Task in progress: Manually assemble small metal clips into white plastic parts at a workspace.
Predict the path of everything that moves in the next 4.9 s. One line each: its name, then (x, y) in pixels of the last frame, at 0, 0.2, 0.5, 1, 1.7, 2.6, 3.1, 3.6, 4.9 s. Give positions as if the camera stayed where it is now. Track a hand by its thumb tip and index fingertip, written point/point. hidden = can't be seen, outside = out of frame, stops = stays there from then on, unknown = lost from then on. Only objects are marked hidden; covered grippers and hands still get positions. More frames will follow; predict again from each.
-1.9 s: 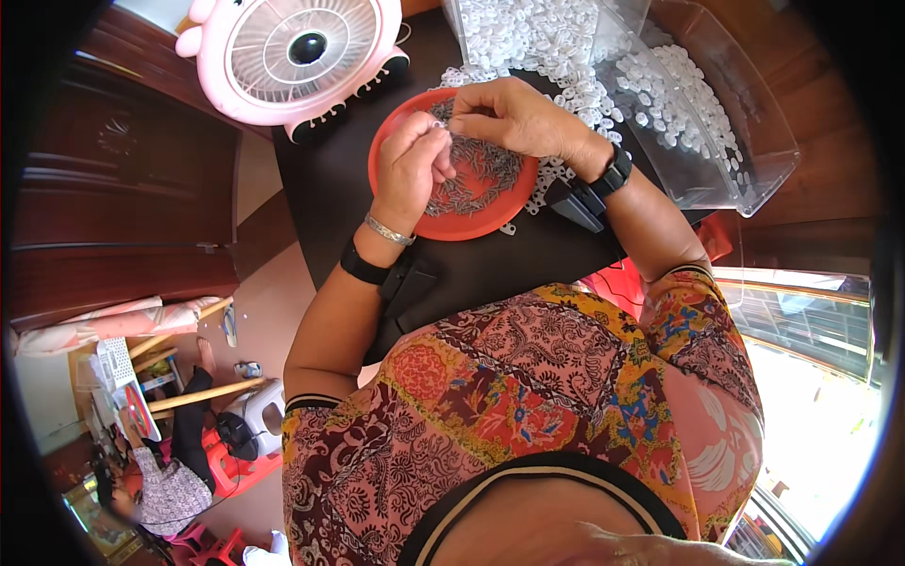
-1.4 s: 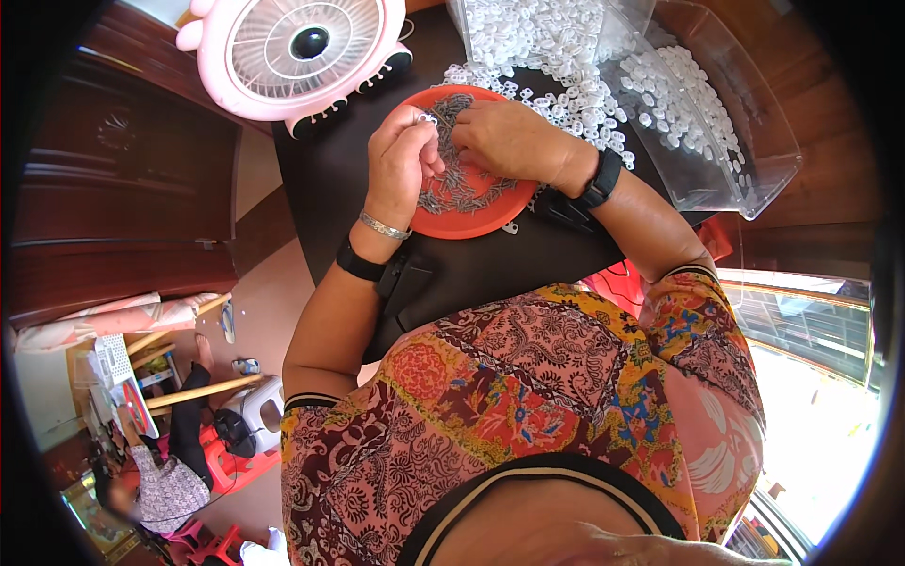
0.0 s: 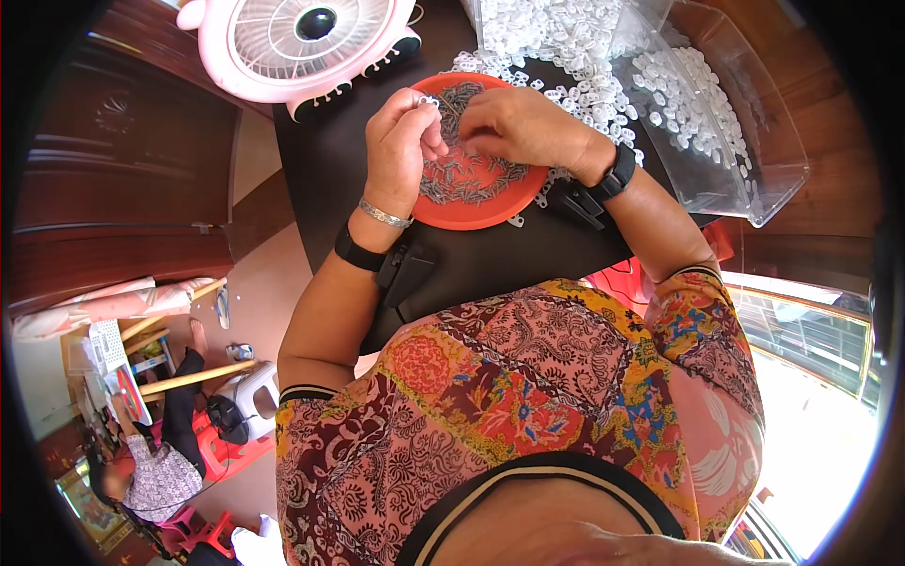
white plastic clip base: (430, 100) (432, 101) (435, 102) (457, 116) (461, 122) (456, 116) stops
right hand: (476, 146)/(472, 135) (471, 157)/(467, 148) (468, 122)/(477, 122) (472, 106)/(469, 110) (471, 114)/(476, 114) (536, 51)/(508, 19) (554, 54)/(547, 47) (542, 69)/(538, 63) (475, 85)/(465, 80)

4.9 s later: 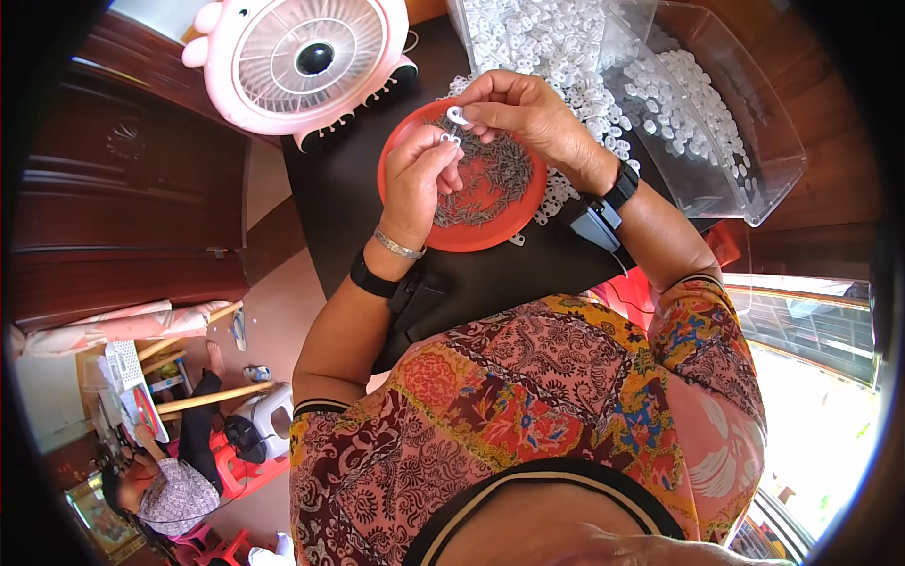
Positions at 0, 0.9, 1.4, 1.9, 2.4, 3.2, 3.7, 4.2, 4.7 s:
white plastic clip base: (451, 139) (445, 138) (446, 139) (452, 145) (493, 110) (558, 62) hidden hidden hidden
white plastic clip cover: (457, 115) (446, 131) (449, 136) (453, 144) (494, 109) (558, 62) hidden hidden hidden
white plastic clip base: hidden hidden hidden hidden hidden hidden hidden (504, 120) (459, 141)
left hand: (449, 142)/(458, 157) (445, 144)/(455, 159) (441, 138)/(457, 153) (430, 138)/(457, 148) (437, 143)/(466, 151) (424, 135)/(449, 143) (432, 136)/(454, 146) (442, 140)/(463, 151) (454, 144)/(465, 158)
right hand: (468, 111)/(459, 107) (460, 137)/(452, 128) (460, 155)/(453, 138) (453, 160)/(443, 136) (457, 156)/(448, 141) (542, 64)/(542, 54) (546, 129)/(547, 115) (506, 116)/(506, 119) (463, 134)/(459, 138)

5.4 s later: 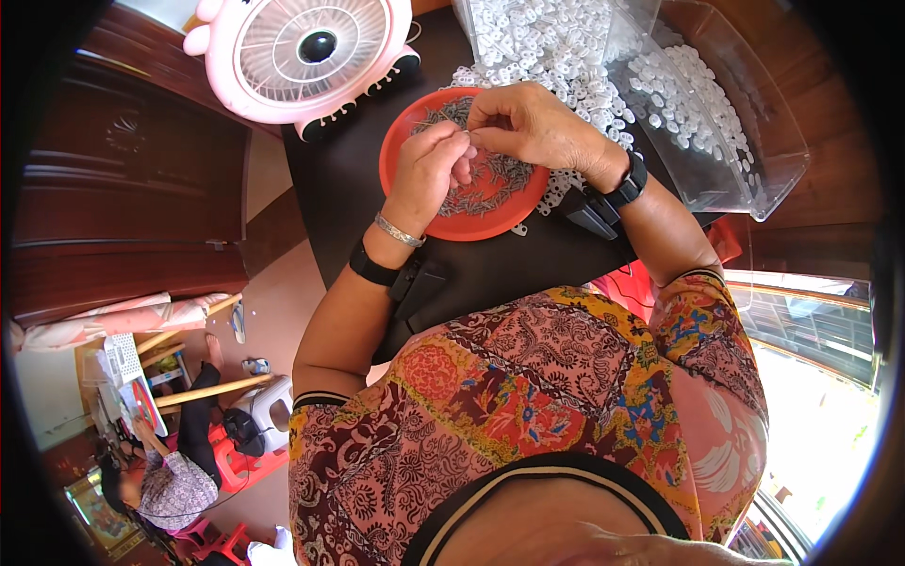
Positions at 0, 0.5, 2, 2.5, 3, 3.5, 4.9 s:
white plastic clip base: (465, 133) (449, 127) (448, 123) (460, 128) (459, 128) hidden (443, 119)
left hand: (461, 136)/(473, 150) (443, 129)/(457, 145) (449, 126)/(459, 143) (458, 132)/(471, 142) (456, 132)/(471, 141) unknown
right hand: (480, 136)/(483, 129) (475, 131)/(467, 122) (469, 105)/(470, 117) (465, 115)/(463, 126) (464, 112)/(461, 124) (469, 108)/(462, 114) (466, 128)/(457, 116)

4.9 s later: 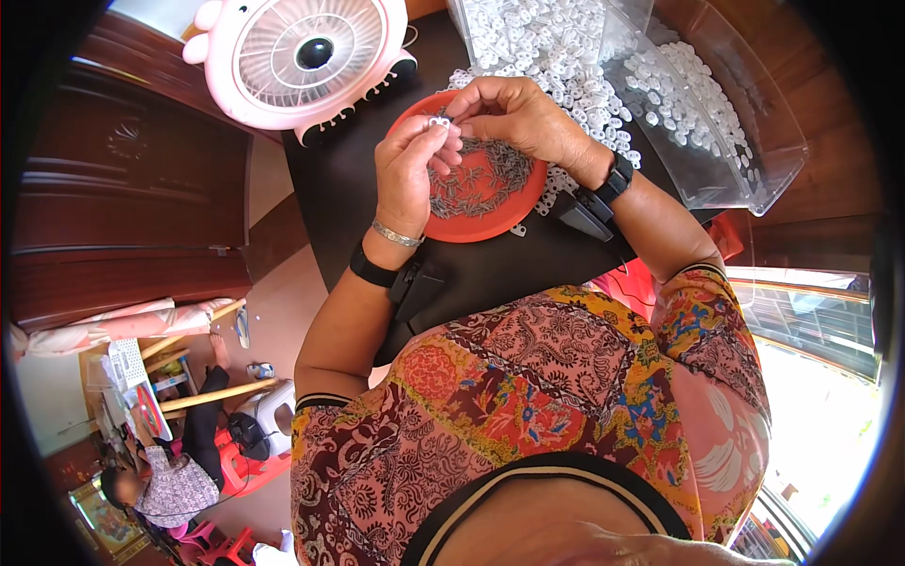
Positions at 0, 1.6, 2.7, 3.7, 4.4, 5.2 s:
white plastic clip base: (440, 122) (435, 122) (429, 118) (426, 119) (439, 123) (458, 132)
small metal pin: hidden hidden hidden (458, 141) (457, 106) (456, 124)
left hand: (435, 127)/(455, 132) (432, 126)/(449, 137) (424, 122)/(441, 132) (423, 121)/(442, 129) (436, 127)/(450, 139) (455, 137)/(461, 158)
right hand: (463, 130)/(453, 119) (467, 129)/(457, 129) (483, 172)/(474, 168) (467, 139)/(456, 137) (462, 111)/(477, 126) (459, 123)/(468, 134)

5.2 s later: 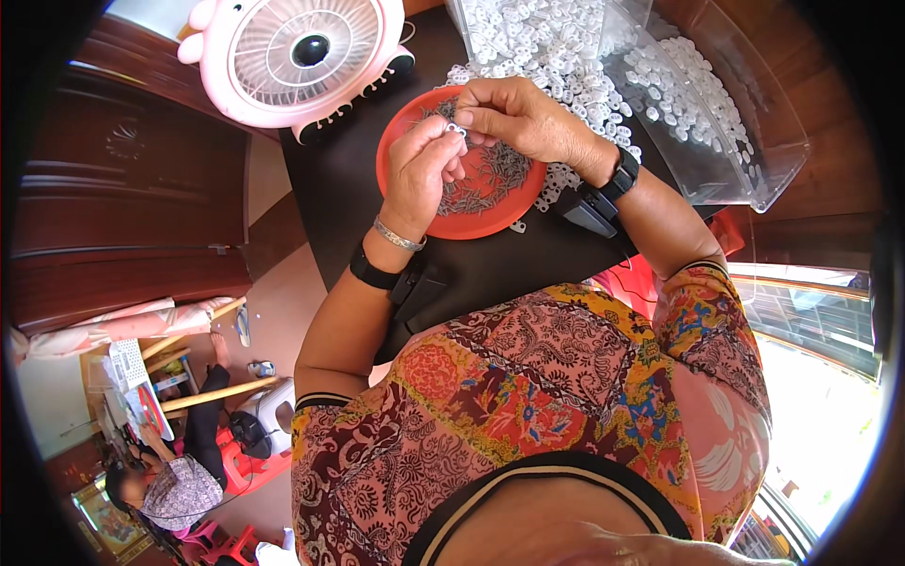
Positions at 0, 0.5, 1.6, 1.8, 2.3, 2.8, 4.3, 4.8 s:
white plastic clip cover: hidden hidden hidden hidden hidden (463, 80) (457, 112) (457, 127)
left hand: (453, 133)/(459, 154) (451, 133)/(459, 153) (456, 139)/(461, 159) (447, 133)/(454, 152) (443, 128)/(452, 148) (454, 131)/(464, 150) (446, 132)/(458, 143) (434, 128)/(450, 141)
right hand: (457, 119)/(466, 130) (457, 116)/(466, 129) (453, 127)/(473, 133) (479, 84)/(488, 95) (540, 84)/(541, 81) (479, 81)/(468, 78) (467, 103)/(460, 102) (461, 126)/(446, 118)

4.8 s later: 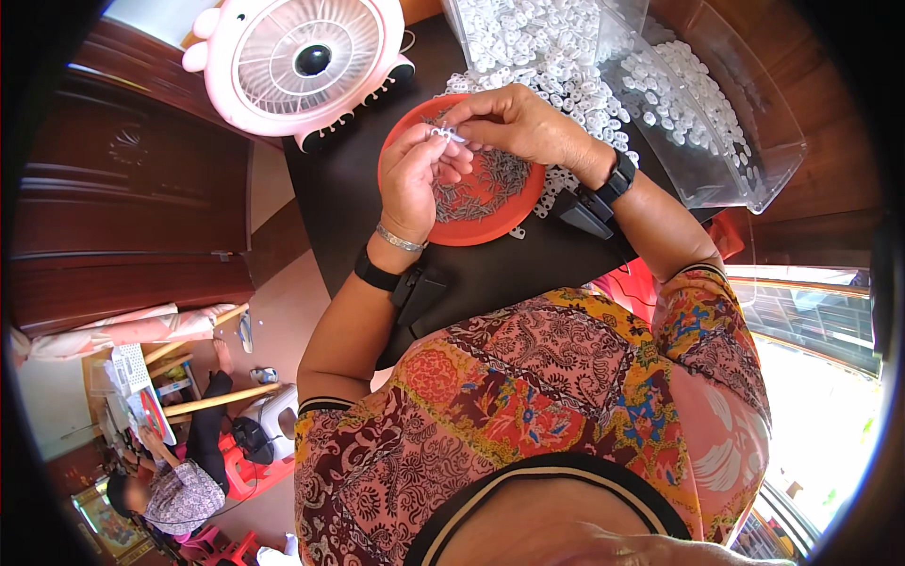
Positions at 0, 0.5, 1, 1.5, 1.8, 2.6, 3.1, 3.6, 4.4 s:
left hand: (434, 137)/(451, 150) (438, 136)/(457, 143) (443, 139)/(456, 149) (446, 140)/(459, 151) (440, 140)/(457, 149) (440, 135)/(459, 148) (434, 136)/(457, 145) (430, 133)/(456, 146) (438, 98)/(476, 110)
right hand: (461, 135)/(446, 127) (460, 126)/(453, 122) (466, 113)/(460, 111) (463, 126)/(452, 120) (459, 144)/(448, 128) (456, 156)/(446, 129) (457, 156)/(449, 135) (455, 151)/(446, 135) (505, 268)/(494, 189)

